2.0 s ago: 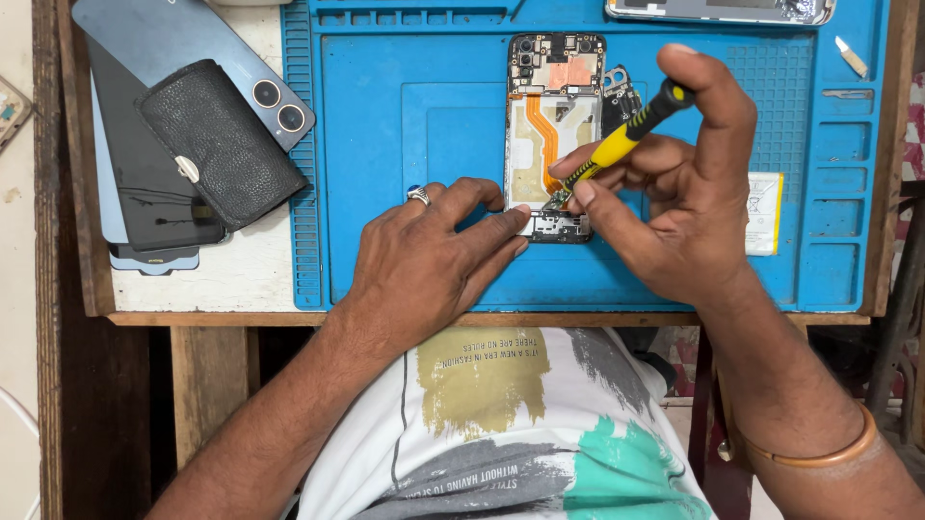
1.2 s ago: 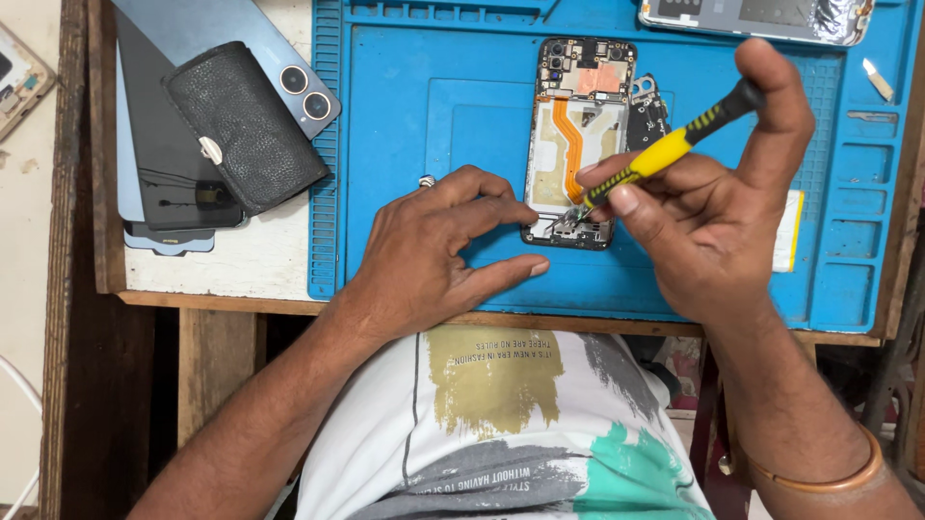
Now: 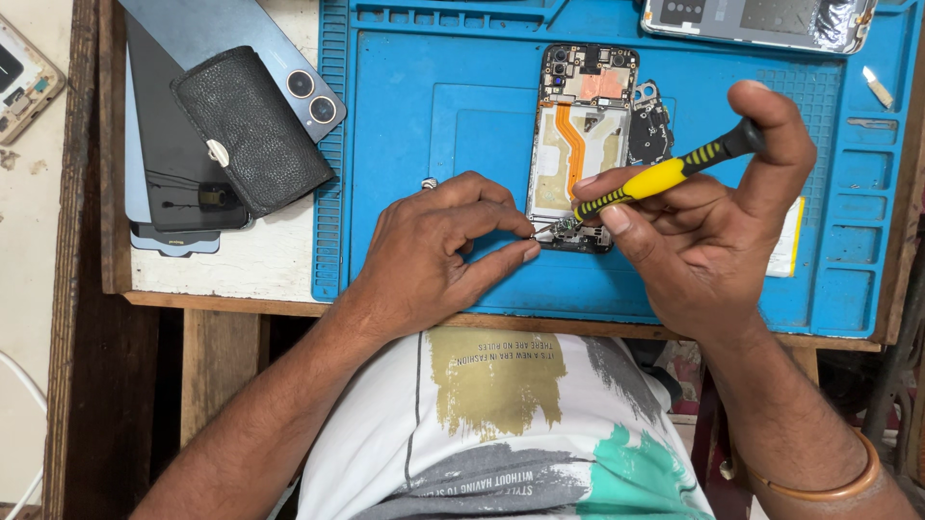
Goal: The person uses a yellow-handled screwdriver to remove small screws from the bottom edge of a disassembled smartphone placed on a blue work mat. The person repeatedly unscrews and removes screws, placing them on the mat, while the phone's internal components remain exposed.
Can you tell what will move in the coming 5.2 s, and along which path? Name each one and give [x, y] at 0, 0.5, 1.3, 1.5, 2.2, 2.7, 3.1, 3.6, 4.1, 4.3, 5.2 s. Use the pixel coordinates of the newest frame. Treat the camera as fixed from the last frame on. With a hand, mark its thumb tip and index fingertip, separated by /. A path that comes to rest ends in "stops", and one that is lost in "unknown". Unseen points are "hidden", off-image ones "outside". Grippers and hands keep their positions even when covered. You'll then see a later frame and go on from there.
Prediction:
yellow and black screwdriver: [653, 179] [637, 179] [616, 182] [626, 178] [773, 125] [825, 123] [865, 125] [800, 132] [790, 128] [789, 128] [775, 147]
left hand: [533, 254]/[524, 233] [541, 243]/[520, 213] [532, 243]/[504, 221] [532, 247]/[508, 219] [571, 259]/[582, 221] [608, 244]/[613, 218] [624, 233]/[659, 212] [622, 233]/[661, 211] stops
right hand: [617, 203]/[742, 86] [607, 201]/[708, 121] [591, 202]/[682, 122] [598, 199]/[694, 117] [727, 151]/[888, 74] [777, 157]/[915, 88] [817, 155]/outside [765, 161]/[879, 66] [751, 157]/[866, 68] [753, 156]/[864, 68] [726, 173]/[864, 88]

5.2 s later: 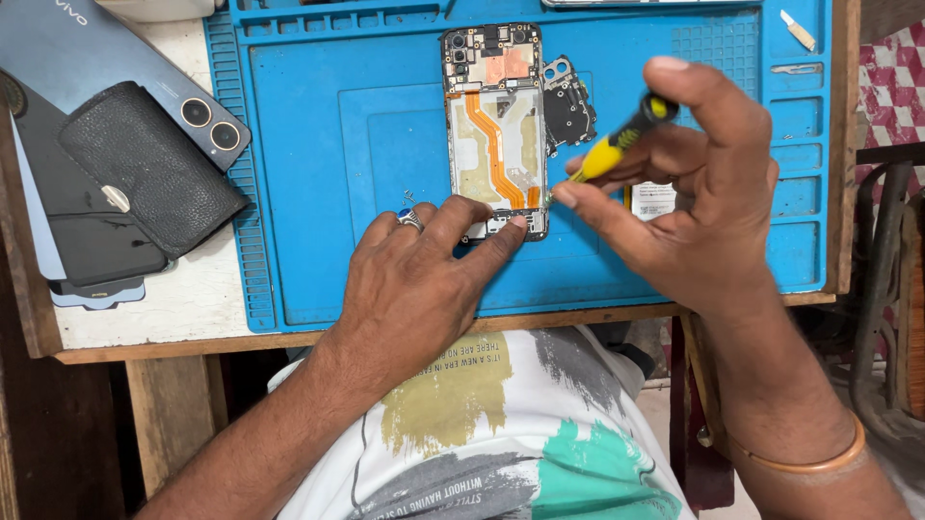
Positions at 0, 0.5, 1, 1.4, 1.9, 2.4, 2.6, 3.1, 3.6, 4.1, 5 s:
yellow and black screwdriver: [601, 157] [573, 154] [620, 101] [599, 109] [617, 106] [605, 113] [611, 114] [654, 123] [659, 152] [648, 180] [604, 136]
left hand: [482, 260]/[516, 228] [481, 259]/[515, 224] [499, 254]/[510, 219] [523, 250]/[514, 213] [516, 246]/[511, 227] [514, 250]/[505, 231] [512, 247]/[504, 231] [509, 253]/[501, 237] [510, 257]/[502, 241] [517, 259]/[508, 237] [502, 248]/[503, 223]
right hand: [569, 187]/[668, 80] [545, 194]/[603, 119] [589, 135]/[709, 5] [561, 143]/[682, 1] [573, 140]/outside [562, 146]/[701, 8] [568, 143]/[723, 8] [599, 162]/[790, 39] [599, 189]/[784, 72] [592, 206]/[768, 127] [571, 164]/[676, 74]

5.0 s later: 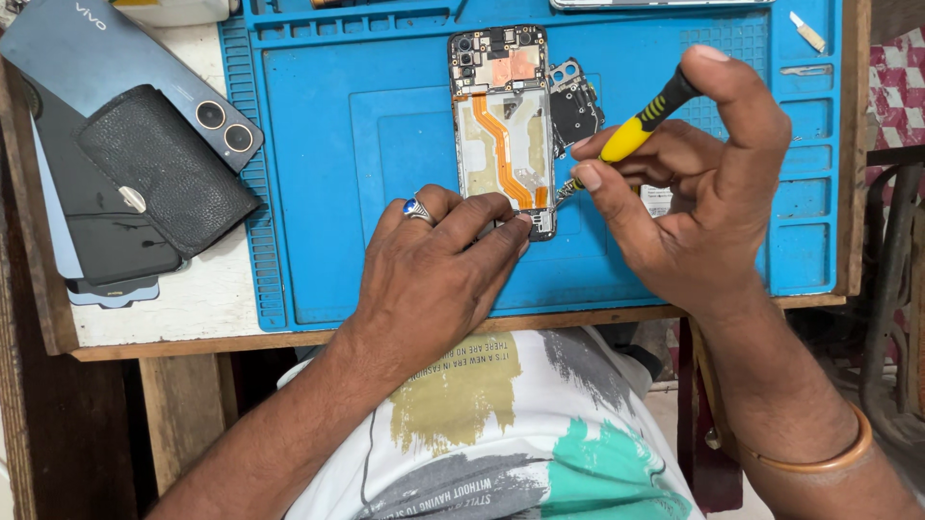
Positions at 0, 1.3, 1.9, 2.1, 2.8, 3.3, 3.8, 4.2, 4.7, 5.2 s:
yellow and black screwdriver: [624, 140] [614, 149] [598, 160] [598, 160] [600, 157] [591, 160] [595, 157] [599, 159] [577, 179] [639, 115]
right hand: [589, 168]/[700, 77] [579, 173]/[673, 77] [575, 189]/[653, 92] [564, 188]/[651, 91] [568, 191]/[650, 83] [566, 198]/[639, 97] [573, 195]/[642, 101] [562, 193]/[640, 95] [550, 221]/[598, 131] [602, 156]/[717, 39]

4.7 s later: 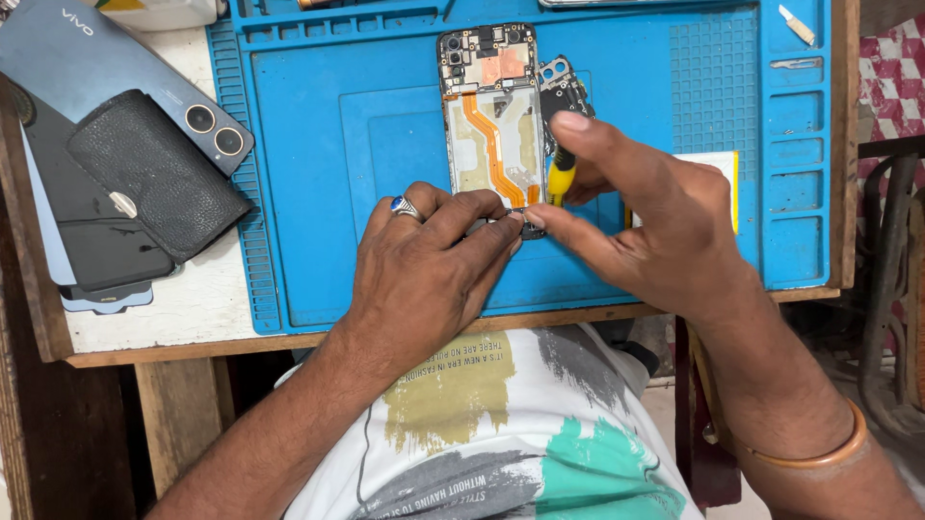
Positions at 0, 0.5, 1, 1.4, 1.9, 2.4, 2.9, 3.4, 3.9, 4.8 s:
yellow and black screwdriver: [561, 173] [622, 107] [595, 113] [584, 122] [590, 118] [596, 124] [595, 120] [592, 123] [603, 128] [576, 191]
left hand: [513, 253]/[514, 228] [508, 250]/[513, 228] [520, 267]/[511, 228] [510, 265]/[503, 242] [509, 259]/[496, 240] [511, 261]/[494, 239] [505, 254]/[492, 241] [506, 252]/[489, 238] [494, 253]/[481, 242] [499, 257]/[486, 241]
right hand: [537, 217]/[579, 123] [588, 149]/[698, 28] [570, 153]/[657, 14] [556, 168]/[651, 20] [561, 161]/[663, 19] [564, 165]/[678, 30] [564, 162]/[679, 25] [558, 161]/[676, 29] [567, 164]/[700, 36] [544, 221]/[666, 130]

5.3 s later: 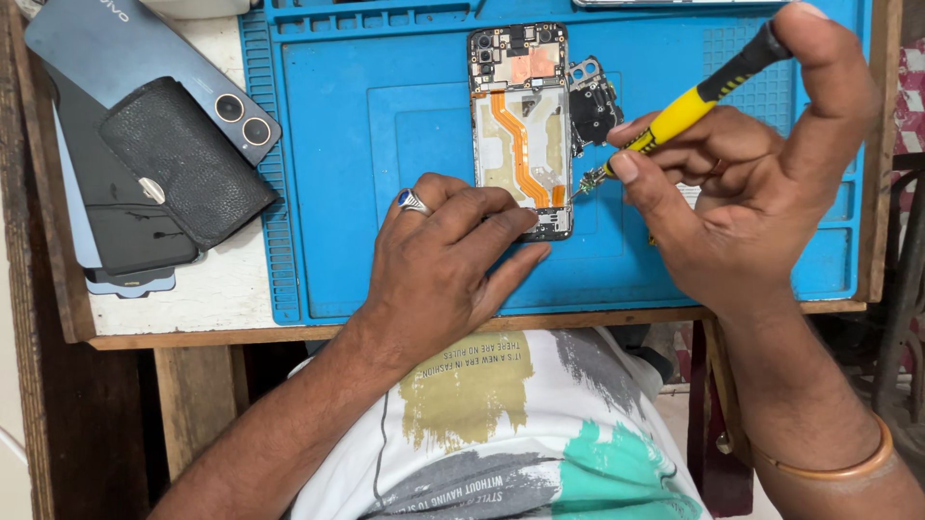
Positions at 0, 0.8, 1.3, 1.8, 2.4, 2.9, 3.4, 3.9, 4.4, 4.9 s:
yellow and black screwdriver: [676, 117] [648, 137] [646, 142] [638, 147] [619, 166] [656, 115] [627, 125] [637, 178] [658, 174] [652, 137]
right hand: [638, 159]/[789, 49] [611, 172]/[734, 61] [608, 176]/[724, 76] [612, 181]/[710, 78] [594, 192]/[686, 89] [624, 156]/[749, 15] [601, 167]/[710, 30] [600, 214]/[750, 109] [626, 217]/[750, 106] [617, 176]/[771, 45]

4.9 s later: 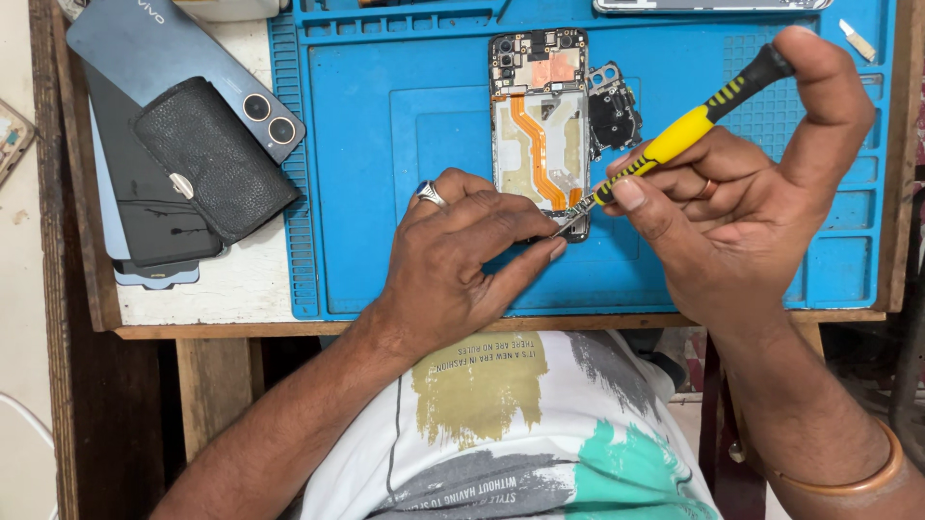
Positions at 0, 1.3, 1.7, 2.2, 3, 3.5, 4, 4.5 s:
yellow and black screwdriver: [675, 139] [683, 200] [699, 138] [666, 121] [678, 147] [689, 125] [684, 130] [668, 118]
left hand: [559, 254]/[548, 229] [562, 257]/[552, 238] [560, 251]/[553, 220] [561, 248]/[553, 226] [561, 246]/[550, 229] [560, 247]/[557, 230] [555, 250]/[565, 228] [558, 247]/[572, 220]
right hand: [639, 176]/[797, 48] [637, 229]/[788, 139] [659, 181]/[828, 81] [629, 157]/[761, 30] [643, 191]/[798, 71] [652, 170]/[783, 77] [652, 173]/[780, 74] [640, 152]/[746, 25]

